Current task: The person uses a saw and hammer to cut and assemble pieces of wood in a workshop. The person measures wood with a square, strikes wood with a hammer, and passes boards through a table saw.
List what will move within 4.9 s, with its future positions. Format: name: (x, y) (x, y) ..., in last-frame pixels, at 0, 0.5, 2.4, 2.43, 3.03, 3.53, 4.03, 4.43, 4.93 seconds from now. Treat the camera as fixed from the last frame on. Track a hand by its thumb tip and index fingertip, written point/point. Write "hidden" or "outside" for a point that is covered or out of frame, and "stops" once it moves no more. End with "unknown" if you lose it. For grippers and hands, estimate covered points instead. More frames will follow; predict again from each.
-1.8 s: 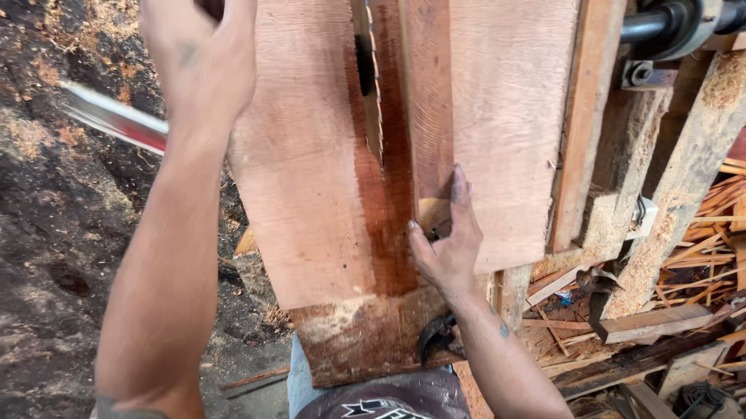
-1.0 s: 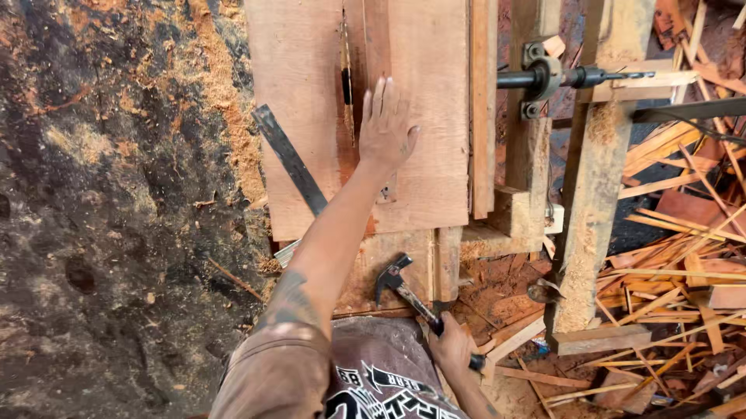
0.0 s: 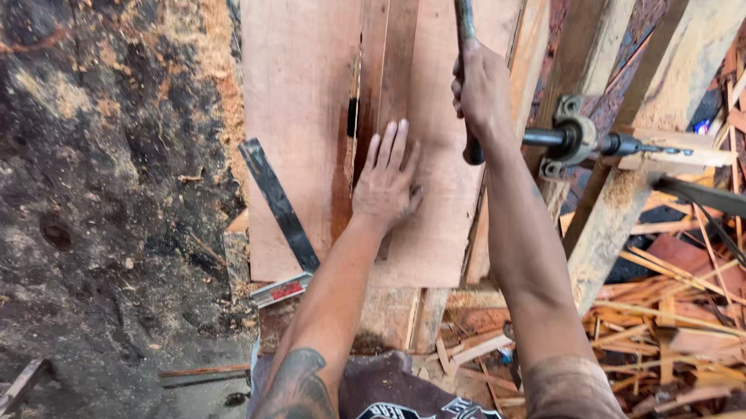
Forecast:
metal try square with red label: (286, 219) (286, 219) (286, 219) (286, 219) (286, 219) (286, 219) (286, 219) (286, 279) outside
black claw hammer: (469, 47) (510, 42) (397, 290) (397, 291) (412, 305) (410, 394) (388, 410) outside outside
right hand: (483, 34)/(466, 65) (531, 16)/(498, 53) (398, 318)/(389, 331) (401, 325)/(390, 334) (407, 338)/(392, 338) (390, 414)/(382, 413) (391, 418)/outside outside outside

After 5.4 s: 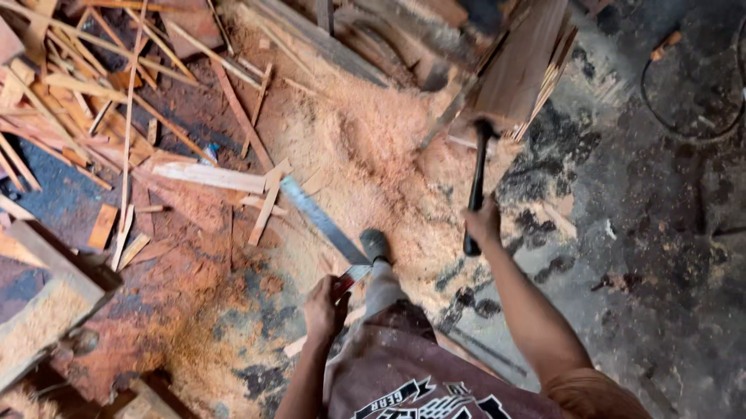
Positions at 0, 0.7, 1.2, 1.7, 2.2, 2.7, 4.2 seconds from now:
metal try square with red label: (332, 233) (440, 83) outside outside outside hidden hidden
black claw hammer: (478, 180) (499, 11) (499, 11) (499, 11) hidden hidden hidden
left hand: (347, 293)/(339, 284) (437, 148)/(418, 113) (250, 266)/(375, 155) (122, 332)/(228, 251) (155, 161)/(173, 132) (212, 259)/(223, 276) (47, 418)/(53, 410)
right hand: (462, 210)/(473, 205) (460, 106)/(458, 101) outside (429, 46)/(465, 18) (300, 132)/(311, 128) (190, 49)/(203, 54) outside

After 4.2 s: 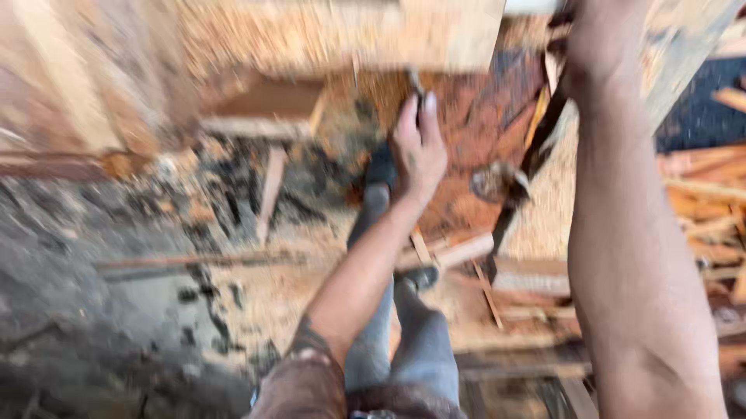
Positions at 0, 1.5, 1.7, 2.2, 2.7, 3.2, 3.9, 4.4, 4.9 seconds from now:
long pale wooden board: (464, 249) (464, 249) (478, 245) (515, 316) (495, 406) outside outside outside outside
left hand: (428, 99)/(432, 108) (440, 317)/(436, 302) (445, 307)/(441, 295) (475, 327)/(472, 316) (479, 414)/(483, 408) outside/(428, 417) outside outside/(118, 415) outside
right hand: outside (449, 271)/(453, 274) (450, 251)/(447, 259) (471, 347)/(461, 341) outside outside outside outside outside

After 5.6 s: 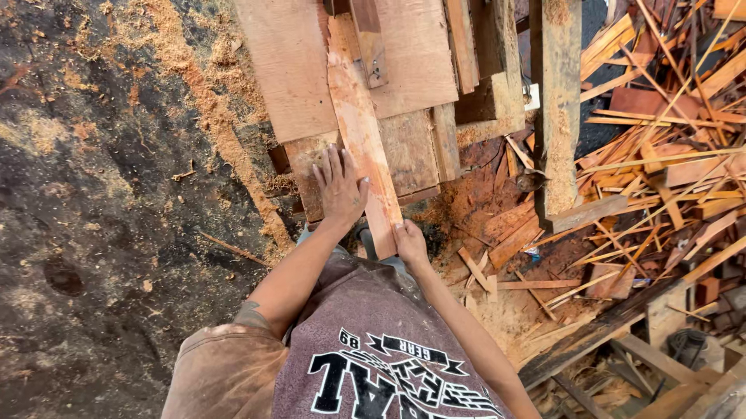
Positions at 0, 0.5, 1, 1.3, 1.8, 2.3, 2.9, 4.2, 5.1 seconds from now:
long pale wooden board: (364, 140) (360, 116) (350, 93) (347, 71) (336, 37) (409, 203) (374, 165) (359, 117) (347, 64)
left hand: (366, 179)/(343, 150) (362, 159)/(338, 127) (349, 130)/(318, 100) (306, 176)/(279, 154) (253, 232)/(226, 217) (400, 192)/(418, 188) (373, 169)/(357, 158) (375, 152)/(348, 121) (355, 117)/(341, 90)
right hand: (397, 223)/(392, 228) (396, 203)/(389, 203) (391, 173)/(386, 175) (383, 140)/(379, 145) (366, 89)/(364, 96) (478, 277)/(466, 271) (404, 226)/(404, 233) (393, 181)/(386, 185) (375, 112)/(368, 121)

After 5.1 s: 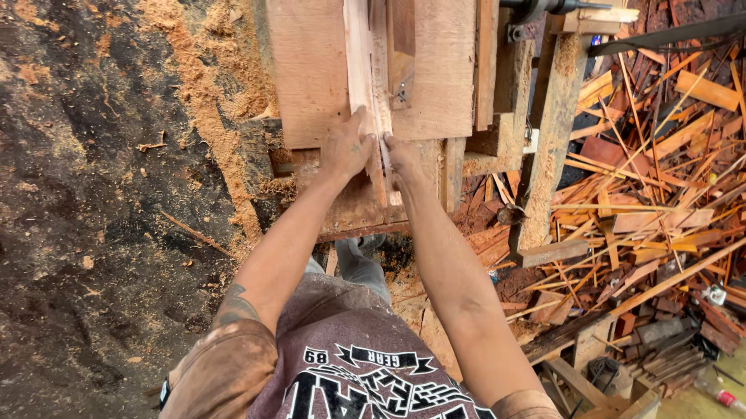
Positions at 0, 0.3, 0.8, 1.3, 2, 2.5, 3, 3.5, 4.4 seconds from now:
long pale wooden board: (371, 81) (379, 71) (384, 211) (418, 330) outside outside outside outside outside
pale wooden offcut with jagged end: hidden (350, 65) (211, 73) (364, 337) hidden hidden hidden hidden hidden
left hand: (370, 139)/(360, 108) (358, 118)/(348, 84) (273, 169)/(265, 154) (443, 334)/(447, 334) outside outside outside outside outside
right hand: (387, 134)/(377, 141) (383, 117)/(374, 124) (397, 291)/(391, 298) (375, 383)/(363, 373) outside outside outside outside outside

